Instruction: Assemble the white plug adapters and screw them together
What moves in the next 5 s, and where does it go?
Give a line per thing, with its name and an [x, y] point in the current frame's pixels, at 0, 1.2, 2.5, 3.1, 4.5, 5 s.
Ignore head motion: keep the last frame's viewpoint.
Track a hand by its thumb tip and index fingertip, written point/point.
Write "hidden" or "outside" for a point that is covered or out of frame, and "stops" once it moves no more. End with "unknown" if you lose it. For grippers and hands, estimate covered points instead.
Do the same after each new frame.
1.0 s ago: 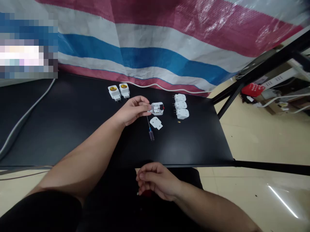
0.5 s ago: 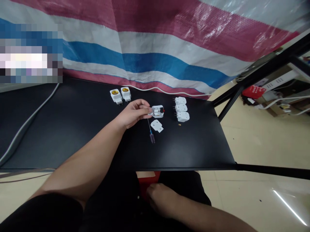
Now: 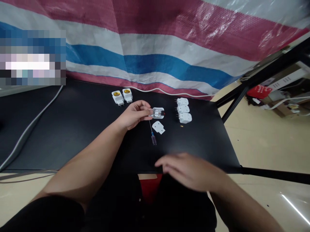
white plug adapter body: [158, 113] [152, 112] [152, 114] [153, 113] [152, 112] [151, 110]
left hand: [153, 112]/[149, 108] [152, 113]/[151, 107] [155, 118]/[156, 108] [155, 118]/[156, 108] [155, 118]/[155, 107] [154, 117]/[153, 104]
right hand: [165, 167]/[155, 167] [160, 122]/[159, 120] [158, 121]/[159, 118] [157, 117]/[157, 115] [158, 117]/[159, 118] [158, 115]/[159, 114]

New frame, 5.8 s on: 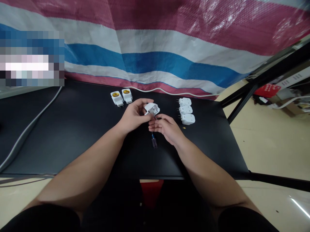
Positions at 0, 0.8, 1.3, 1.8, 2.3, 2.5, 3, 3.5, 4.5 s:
white plug adapter body: [153, 109] [155, 113] [149, 106] [151, 109] [151, 110] [149, 110] [149, 110] [154, 117] [154, 116]
left hand: [155, 117]/[154, 102] [154, 121]/[158, 106] [153, 114]/[150, 100] [153, 111]/[151, 104] [152, 111]/[151, 104] [149, 113]/[148, 104] [151, 115]/[150, 105] [156, 120]/[156, 111] [159, 123]/[159, 112]
right hand: [154, 121]/[153, 119] [164, 111]/[156, 113] [160, 123]/[155, 122] [167, 126]/[164, 127] [167, 123]/[162, 126] [169, 124]/[164, 127] [164, 120]/[165, 121] [162, 115]/[169, 117] [157, 118]/[163, 119]

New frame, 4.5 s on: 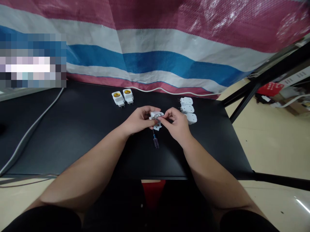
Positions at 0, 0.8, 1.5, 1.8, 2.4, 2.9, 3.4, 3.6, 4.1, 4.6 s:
right hand: [159, 118]/[165, 118] [161, 115]/[163, 113] [161, 113]/[165, 113] [161, 114]/[166, 113] [161, 115]/[163, 114] [161, 115]/[163, 114] [161, 116]/[163, 115] [161, 116]/[163, 115] [161, 116]/[161, 110] [161, 116]/[163, 114]

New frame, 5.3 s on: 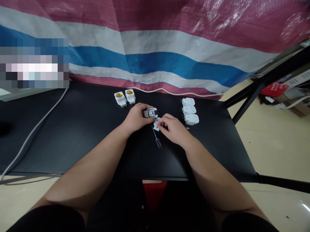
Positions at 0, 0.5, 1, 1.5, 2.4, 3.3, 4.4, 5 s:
white plug adapter body: [151, 113] [149, 112] [148, 111] [155, 115] [158, 117] [159, 117] [161, 113] [162, 113]
white adapter cover plate: [157, 124] [156, 124] [157, 124] [163, 115] [163, 116] [163, 117] [162, 112] [164, 111]
left hand: [154, 119]/[154, 109] [153, 118]/[151, 109] [149, 117]/[148, 108] [160, 123]/[159, 111] [161, 126]/[160, 116] [161, 127]/[160, 115] [161, 124]/[156, 113] [159, 112]/[157, 110]
right hand: [160, 126]/[158, 128] [165, 125]/[162, 123] [160, 129]/[156, 126] [162, 118]/[161, 114] [161, 118]/[163, 116] stops

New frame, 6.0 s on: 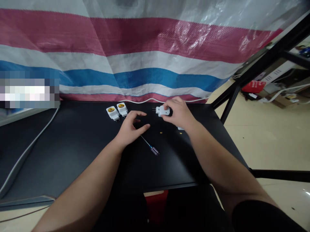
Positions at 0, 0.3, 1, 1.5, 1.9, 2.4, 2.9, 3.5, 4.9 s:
small screwdriver with blue and red handle: [152, 148] [152, 148] [152, 148] [152, 148] [152, 148] [148, 145] [155, 141] [159, 121] [161, 124]
white adapter with yellow socket: [122, 109] [122, 109] [122, 109] [122, 109] [122, 109] [125, 113] [144, 122] [136, 117] [139, 123]
tiny brass screw: [161, 133] [161, 133] [161, 133] [163, 117] stops
left hand: [149, 126]/[146, 116] [148, 125]/[147, 120] [148, 127]/[149, 123] [149, 129]/[150, 126] [140, 120]/[142, 119] [129, 115]/[132, 110] [147, 121]/[148, 117] [133, 111]/[140, 112] [147, 122]/[145, 117]
right hand: [163, 116]/[166, 112] [164, 112]/[165, 107] [164, 139]/[160, 132] [161, 126]/[165, 117] [159, 125]/[161, 116] [146, 152]/[150, 145] [155, 145]/[159, 145] [161, 124]/[157, 122] [159, 121]/[162, 127]

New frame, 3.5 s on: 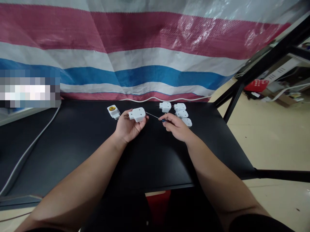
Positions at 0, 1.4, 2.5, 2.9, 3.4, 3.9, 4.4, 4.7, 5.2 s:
white adapter with yellow socket: [138, 115] [140, 121] [141, 123] [139, 122] stops
left hand: [135, 109]/[141, 110] [149, 120]/[146, 115] [148, 117]/[146, 116] [145, 115]/[143, 114] stops
right hand: [163, 122]/[159, 121] [160, 119]/[164, 126] [163, 119]/[164, 119] [162, 118]/[165, 124] [163, 116]/[163, 123] [161, 118]/[161, 122] [159, 118]/[162, 124] [159, 121]/[161, 121] [160, 119]/[160, 118]

